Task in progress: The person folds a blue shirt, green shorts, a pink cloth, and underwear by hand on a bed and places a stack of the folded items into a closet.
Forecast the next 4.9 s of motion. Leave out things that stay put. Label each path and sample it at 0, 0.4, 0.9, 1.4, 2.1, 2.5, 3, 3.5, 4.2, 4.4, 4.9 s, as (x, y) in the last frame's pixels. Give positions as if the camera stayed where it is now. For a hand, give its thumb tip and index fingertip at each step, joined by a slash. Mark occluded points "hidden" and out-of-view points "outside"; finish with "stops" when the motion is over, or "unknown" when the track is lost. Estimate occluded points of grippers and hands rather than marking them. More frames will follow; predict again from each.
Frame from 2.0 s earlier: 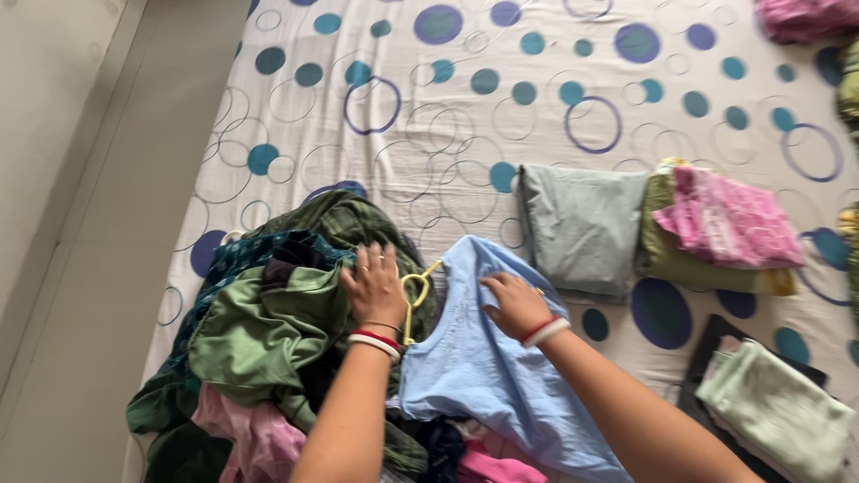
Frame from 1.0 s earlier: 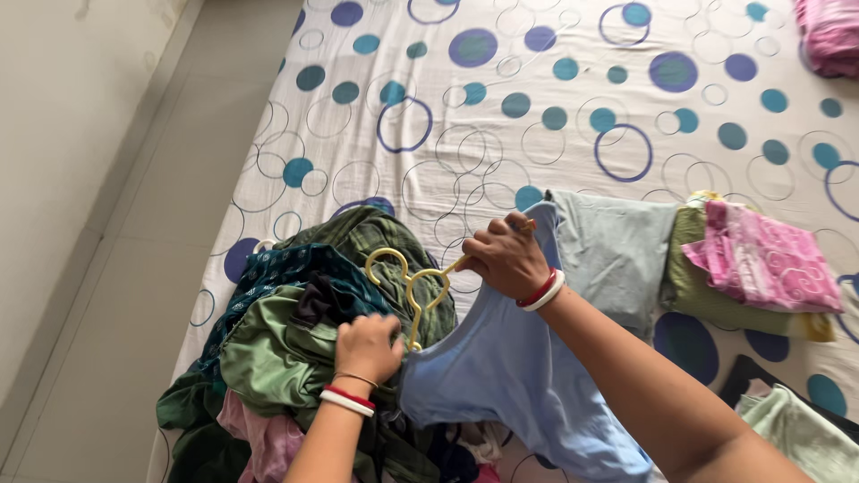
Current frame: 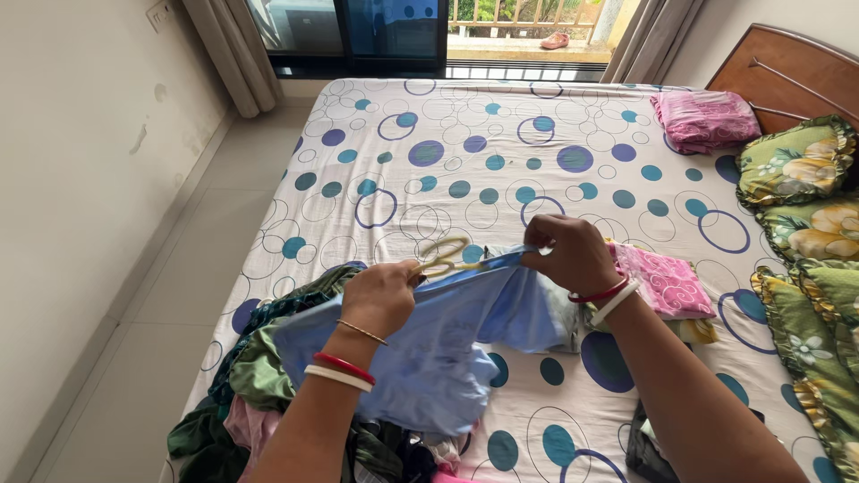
light blue T-shirt: (423, 342) (407, 350) (423, 349) (453, 363) (457, 348) (452, 326) (503, 255) (495, 302) (489, 288) (538, 290) (438, 228)
yellow plastic hanger: (440, 266) (421, 279) (361, 177) (375, 223) (390, 199) (376, 237) stops
left hand: (410, 277)/(413, 281) (388, 289)/(398, 286) (349, 206)/(361, 216) (369, 236)/(381, 233) (383, 211)/(392, 224) (476, 264)/(487, 253) (455, 192)/(451, 186) (548, 214)/(540, 201) (525, 232)/(517, 227) (568, 227)/(564, 244) (303, 190)/(304, 196)
right hand: (523, 260)/(531, 242) (529, 271)/(523, 273) (504, 304)/(482, 295) (506, 355)/(504, 357) (477, 336)/(473, 325) (477, 269)/(471, 260) (548, 188)/(540, 165) (494, 245)/(489, 233) (458, 166)/(444, 159) (475, 163)/(457, 159) (611, 190)/(580, 186)

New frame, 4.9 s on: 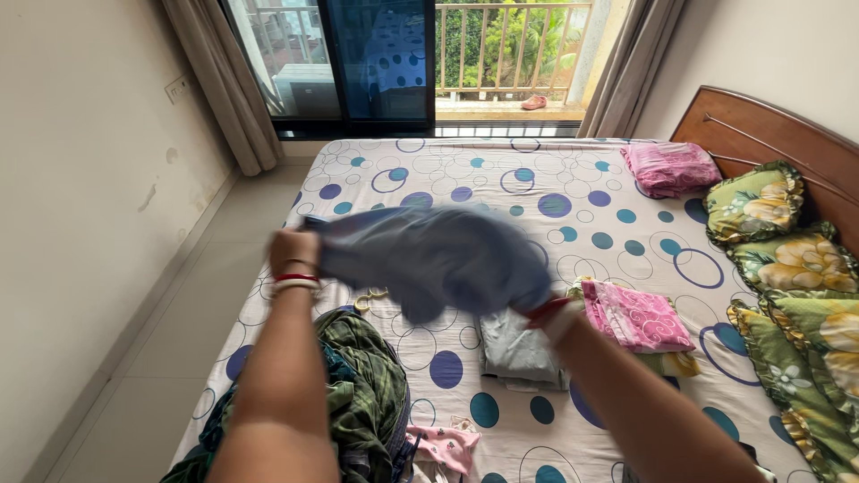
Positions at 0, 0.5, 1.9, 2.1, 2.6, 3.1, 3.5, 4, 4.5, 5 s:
light blue T-shirt: (429, 258) (414, 319) (444, 292) (435, 312) (486, 281) (486, 341) (416, 346) (460, 310) (430, 312) (475, 308)
left hand: (302, 231)/(302, 237) (429, 214)/(437, 210) (411, 165)/(458, 176) (430, 191)/(449, 195) (387, 292)/(388, 281) (433, 218)/(437, 235) (446, 229)/(445, 238) (413, 153)/(470, 172) (404, 190)/(419, 190) (423, 196)/(443, 193)
right hand: (583, 214)/(556, 213) (477, 282)/(499, 278) (476, 237)/(444, 257) (467, 236)/(443, 238) (609, 121)/(617, 107) (527, 213)/(542, 149) (503, 233)/(504, 211) (501, 211)/(474, 233) (463, 235)/(461, 223) (525, 190)/(546, 145)

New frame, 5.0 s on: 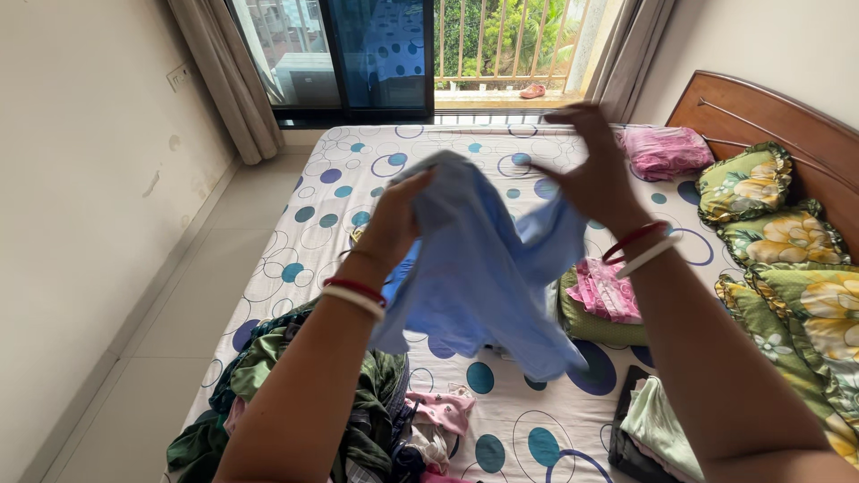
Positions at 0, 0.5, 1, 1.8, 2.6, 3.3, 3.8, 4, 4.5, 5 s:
light blue T-shirt: (476, 275) (443, 276) (503, 226) (506, 244) (466, 255) (518, 257) (556, 234) (540, 223) (508, 229) (479, 276)
left hand: (427, 172)/(446, 170) (458, 185)/(454, 196) (379, 248)/(358, 250) (349, 206)/(381, 180) (486, 130)/(489, 137) (467, 195)/(464, 162) (514, 264)/(511, 252) (477, 232)/(481, 222) (412, 244)/(406, 215) (380, 270)/(384, 262)
right hand: (524, 166)/(544, 122) (480, 173)/(474, 158) (549, 59)/(543, 54) (649, 113)/(650, 107) (499, 132)/(487, 141) (500, 143)/(519, 127) (540, 100)/(560, 87) (564, 92)/(581, 84) (561, 140)/(556, 115) (509, 177)/(509, 160)

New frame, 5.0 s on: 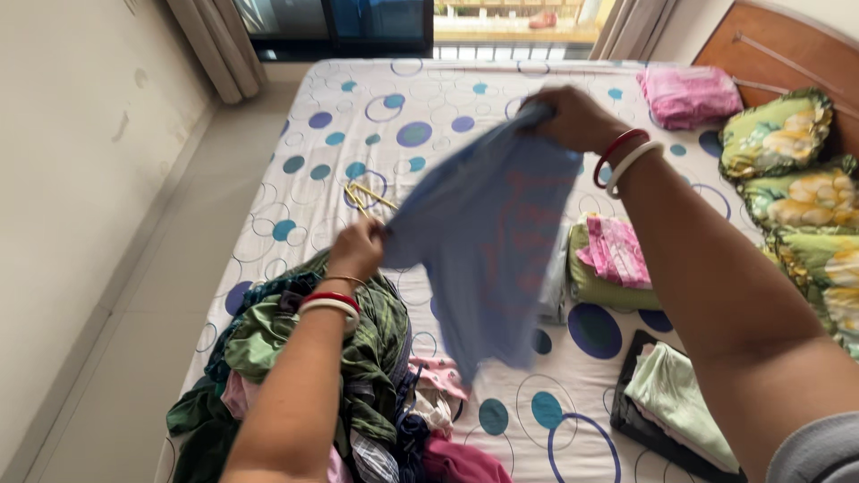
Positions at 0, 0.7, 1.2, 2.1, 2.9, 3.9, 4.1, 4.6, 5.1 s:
light blue T-shirt: (483, 241) (497, 377) (515, 378) (506, 349) (484, 352) (564, 394) (586, 389) (707, 397) (723, 373)
left hand: (378, 233)/(382, 224) (463, 466)/(470, 458) (520, 408)/(518, 410) (501, 398)/(497, 391) (527, 391)/(514, 372) (545, 418)/(509, 413) (550, 405)/(506, 407) (672, 422)/(651, 398) (693, 400)/(711, 373)
right hand: (521, 134)/(521, 115) (615, 437)/(606, 432) outside (608, 414)/(611, 391) (540, 409)/(548, 405) (574, 428)/(594, 417) (600, 434)/(592, 408) (734, 418)/(720, 406) (698, 397)/(717, 372)

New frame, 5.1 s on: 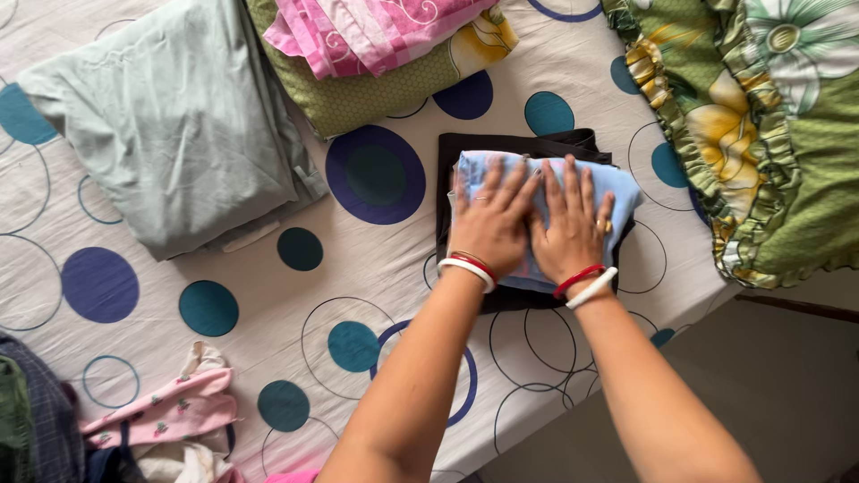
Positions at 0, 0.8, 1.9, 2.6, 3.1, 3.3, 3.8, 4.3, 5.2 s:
left hand: (519, 220)/(536, 175) (83, 386)/outside outside unknown
right hand: (526, 208)/(545, 160) (431, 221)/(463, 160) outside unknown

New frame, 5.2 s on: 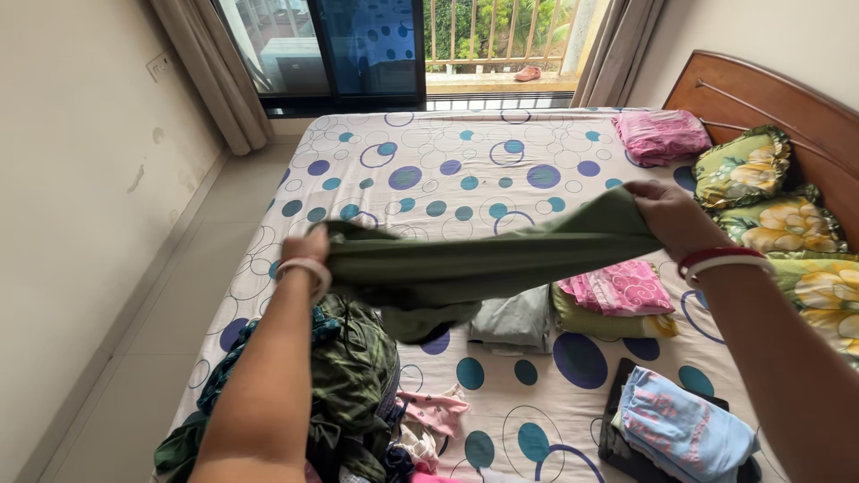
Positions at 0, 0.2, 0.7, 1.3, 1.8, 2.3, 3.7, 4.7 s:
green shorts: (463, 268) (459, 262) (462, 307) (477, 290) (484, 288) (461, 285) (510, 265) (530, 231)
left hand: (333, 223)/(324, 243) (431, 194)/(442, 201) (400, 221)/(413, 201) (465, 214)/(469, 210) (596, 291)/(603, 300) (341, 224)/(342, 230) (428, 222)/(410, 212) (553, 266)/(527, 247)
right hand: (625, 207)/(609, 200) (537, 205)/(538, 188) (489, 200)/(489, 199) (561, 240)/(568, 228) (480, 247)/(472, 239) (532, 237)/(521, 228) (627, 124)/(628, 131) (511, 105)/(517, 92)

